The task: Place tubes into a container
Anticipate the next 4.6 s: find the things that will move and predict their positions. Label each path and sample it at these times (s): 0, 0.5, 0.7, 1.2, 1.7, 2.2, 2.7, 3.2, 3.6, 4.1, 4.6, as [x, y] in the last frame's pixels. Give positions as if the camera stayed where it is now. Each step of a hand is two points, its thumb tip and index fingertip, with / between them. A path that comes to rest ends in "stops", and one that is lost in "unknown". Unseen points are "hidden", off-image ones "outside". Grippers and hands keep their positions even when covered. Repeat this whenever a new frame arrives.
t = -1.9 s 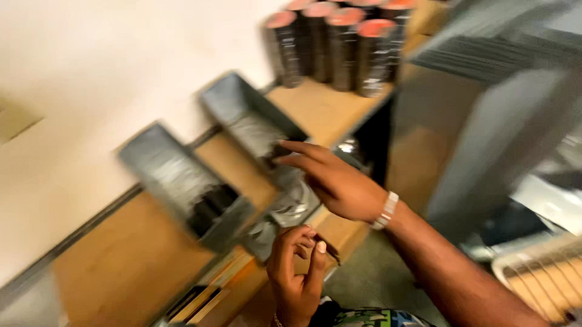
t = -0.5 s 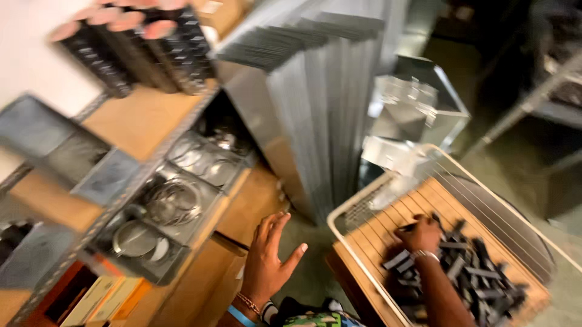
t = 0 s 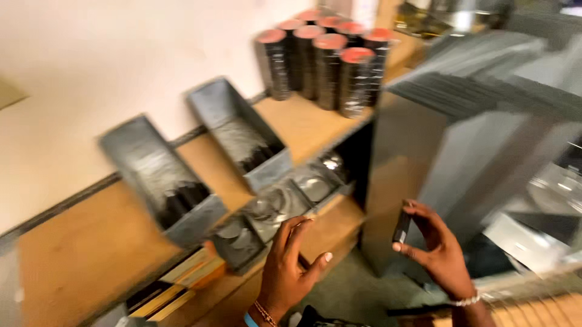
short black tube: [402, 225] [260, 131] [256, 148] hidden hidden hidden hidden hidden hidden hidden hidden
short black tube: hidden hidden hidden hidden hidden hidden hidden [531, 314] [384, 186] [180, 184] [172, 196]
left hand: [327, 253]/[314, 223] [247, 239]/[236, 221] [239, 234]/[225, 219] [229, 228]/[213, 215] [293, 224]/[289, 204] [394, 260]/[394, 237] [454, 300]/[450, 272] [401, 264]/[395, 239] [294, 234]/[287, 218] [198, 248]/[186, 235] [180, 252]/[173, 244]
right hand: [396, 248]/[405, 214] [265, 154]/[248, 125] [267, 165]/[250, 153] [247, 151]/[242, 153] [418, 197]/[409, 189] outside outside [501, 304]/[522, 313] [389, 214]/[398, 178] [194, 205]/[167, 177] [157, 203]/[149, 181]

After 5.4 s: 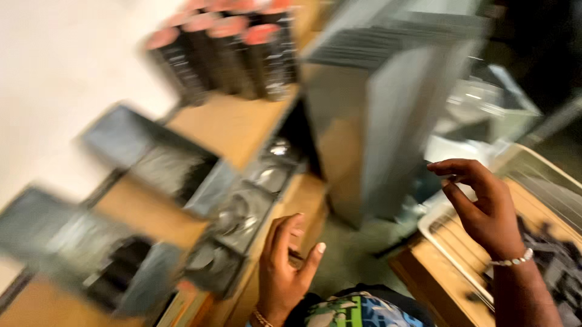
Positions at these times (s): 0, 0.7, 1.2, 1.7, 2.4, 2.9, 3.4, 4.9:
short black tube: hidden hidden [485, 253] [343, 196] [122, 276] [130, 273] [136, 264] [136, 264]
left hand: [319, 245]/[304, 218] [473, 249]/[457, 221] [413, 240]/[398, 217] [298, 261]/[284, 242] outside outside [256, 238]/[241, 220] [412, 238]/[400, 220]
right hand: [446, 183]/[436, 170] [469, 279]/[487, 251] [474, 262]/[501, 246] [354, 218]/[352, 182] [147, 290]/[105, 270] [147, 283]/[104, 267] [271, 216]/[253, 188] [482, 228]/[504, 215]

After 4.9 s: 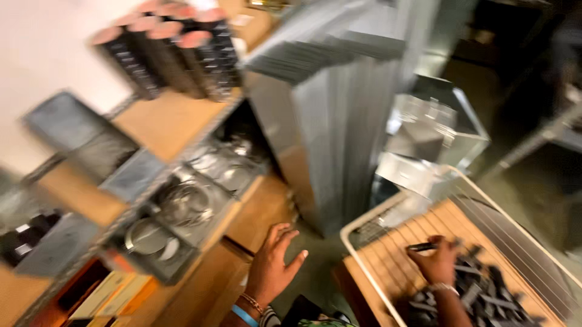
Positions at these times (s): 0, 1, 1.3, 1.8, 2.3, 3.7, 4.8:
short black tube: [421, 247] [115, 153] [123, 172] hidden hidden hidden hidden
short black tube: hidden hidden hidden hidden hidden [430, 210] [129, 157]
left hand: [304, 252]/[298, 233] [146, 239]/[147, 226] [141, 241]/[133, 232] [135, 232]/[135, 221] [208, 216]/[206, 193] [286, 220]/[281, 201] [153, 238]/[154, 229]
right hand: [407, 251]/[429, 240] [135, 168]/[104, 142] [148, 182]/[116, 171] [111, 161]/[96, 160] [281, 183]/[281, 166] [415, 214]/[443, 205] [147, 172]/[112, 143]

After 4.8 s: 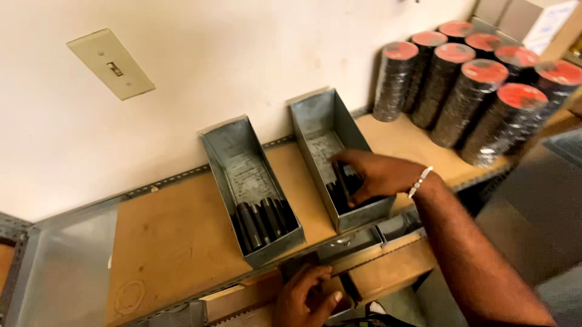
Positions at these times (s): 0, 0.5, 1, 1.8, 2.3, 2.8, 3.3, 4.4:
short black tube: [342, 182] [337, 194] hidden hidden hidden hidden hidden hidden
short black tube: hidden hidden hidden hidden hidden outside [506, 294] [350, 181]
left hand: [338, 290]/[332, 270] [337, 276]/[330, 258] [369, 292]/[369, 269] outside outside outside [393, 321]/[392, 296] [347, 272]/[340, 253]
right hand: [352, 208]/[333, 158] [350, 206]/[328, 177] [438, 243]/[433, 208] outside outside outside outside/[546, 271] [360, 191]/[338, 167]

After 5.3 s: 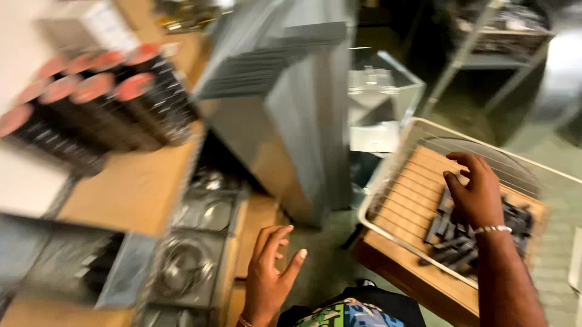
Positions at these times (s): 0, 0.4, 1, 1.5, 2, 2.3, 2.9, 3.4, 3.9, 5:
short black tube: hidden hidden [431, 191] [315, 193] [119, 237] [125, 235] hidden hidden hidden hidden
left hand: [302, 252]/[294, 229] [377, 232]/[369, 213] [361, 240]/[349, 223] [288, 277]/[276, 259] outside/[206, 311] outside/[183, 320] [193, 323]/[176, 313] [249, 270]/[235, 248] [341, 230]/[334, 212] [301, 263]/[290, 247]
right hand: [449, 175]/[447, 159] [447, 206]/[451, 187] [425, 203]/[429, 175] [323, 220]/[313, 173] [152, 257]/[76, 232] [159, 237]/[93, 247] [108, 233]/[76, 247] [308, 176]/[297, 157] [436, 214]/[442, 191] [334, 208]/[319, 163]

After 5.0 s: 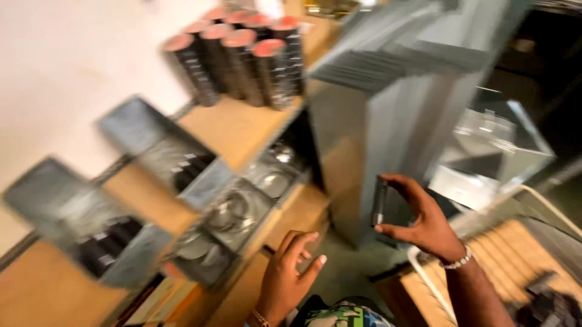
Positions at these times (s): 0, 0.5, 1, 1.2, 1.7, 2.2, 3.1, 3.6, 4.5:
short black tube: [379, 202] [195, 151] [176, 178] [173, 175] hidden hidden hidden hidden hidden
short black tube: hidden hidden hidden hidden hidden hidden hidden [442, 226] [185, 164]
left hand: [321, 257]/[318, 239] [237, 259]/[234, 245] [220, 248]/[213, 237] [221, 245]/[211, 234] [238, 235]/[237, 225] [318, 235]/[318, 214] [428, 283]/[420, 261] [359, 265]/[354, 244] [220, 251]/[216, 239]
right hand: [376, 227]/[383, 180] [207, 176]/[179, 130] [196, 196]/[159, 166] [182, 184]/[165, 169] [231, 145]/[213, 127] [467, 232]/[472, 209] [472, 301]/[489, 288] [432, 250]/[463, 198] [205, 185]/[164, 141]

